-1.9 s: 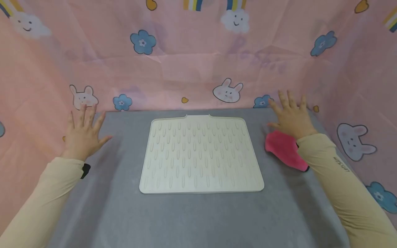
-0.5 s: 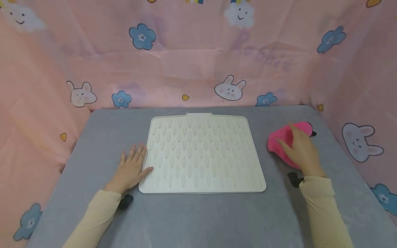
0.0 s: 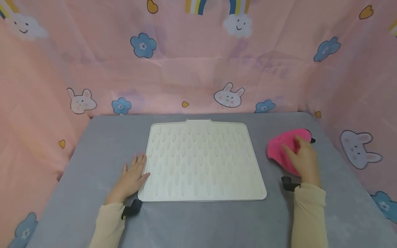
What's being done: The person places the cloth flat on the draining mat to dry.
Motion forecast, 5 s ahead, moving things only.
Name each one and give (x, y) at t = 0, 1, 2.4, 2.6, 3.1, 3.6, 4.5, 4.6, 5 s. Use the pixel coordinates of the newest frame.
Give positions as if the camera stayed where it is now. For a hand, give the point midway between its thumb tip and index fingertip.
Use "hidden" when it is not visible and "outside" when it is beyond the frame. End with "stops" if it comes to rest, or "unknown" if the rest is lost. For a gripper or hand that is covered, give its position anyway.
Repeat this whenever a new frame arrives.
pink cloth with black trim: (288, 149) (287, 149) (291, 149) (291, 149) (268, 141) (236, 140) (208, 141) (205, 141) (202, 145)
right hand: (294, 140) (290, 147) (296, 145) (297, 143) (276, 133) (247, 132) (219, 134) (217, 135) (214, 139)

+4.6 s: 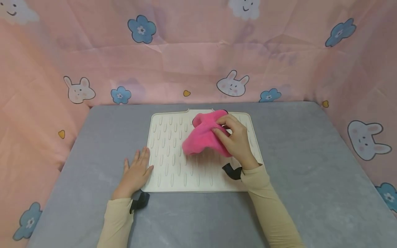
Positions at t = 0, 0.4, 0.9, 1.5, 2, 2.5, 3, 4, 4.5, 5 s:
pink cloth with black trim: (208, 134) (205, 138) (204, 143) (204, 145) (204, 145) (204, 145) (204, 145) (204, 147) (202, 150) (199, 152)
right hand: (220, 127) (218, 131) (221, 139) (222, 142) (230, 135) (235, 129) (231, 127) (224, 128) (226, 130) (232, 130)

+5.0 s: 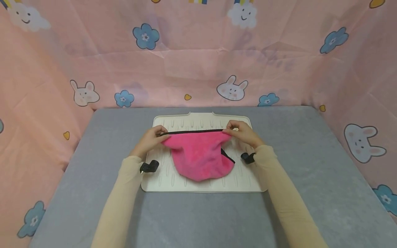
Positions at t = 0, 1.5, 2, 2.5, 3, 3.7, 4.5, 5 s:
pink cloth with black trim: (199, 153) (197, 150) (198, 149) (198, 149) (197, 146) (198, 139) stops
left hand: (176, 135) (163, 130) (168, 139) (169, 135) (165, 130) (165, 124) (166, 134) (169, 141)
right hand: (231, 132) (241, 128) (239, 126) (241, 133) (237, 129) (237, 121) (239, 138) (239, 147)

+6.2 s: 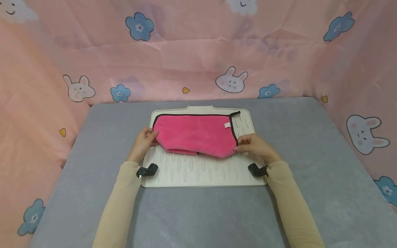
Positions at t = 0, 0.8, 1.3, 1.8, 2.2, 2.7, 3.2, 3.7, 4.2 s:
left hand: (163, 133) (161, 132) (163, 135) (161, 147) (163, 152) (159, 148) (164, 147) (168, 152) (163, 148)
right hand: (241, 149) (242, 140) (240, 140) (241, 150) (242, 154) (245, 147) (249, 142) (245, 152) (248, 149)

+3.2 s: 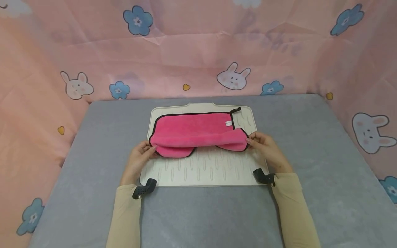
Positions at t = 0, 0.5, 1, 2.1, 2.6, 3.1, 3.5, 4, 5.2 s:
pink cloth with black trim: (197, 134) (197, 136) (197, 136) (197, 146) stops
left hand: (164, 146) (168, 151) (164, 147) (161, 155) (161, 158) (163, 139) (163, 135) (164, 134) (166, 130)
right hand: (251, 140) (247, 151) (250, 148) (254, 162) (253, 170) (256, 157) (249, 133) (239, 125) (236, 124)

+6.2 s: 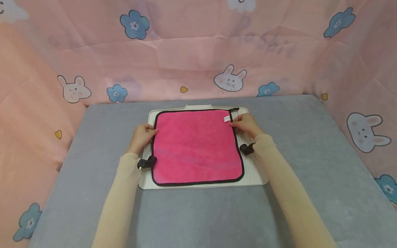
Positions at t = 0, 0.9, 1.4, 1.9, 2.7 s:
left hand: (163, 130) (160, 163) (160, 170) (157, 171) (156, 174)
right hand: (236, 125) (245, 156) (247, 163) (249, 166) (250, 173)

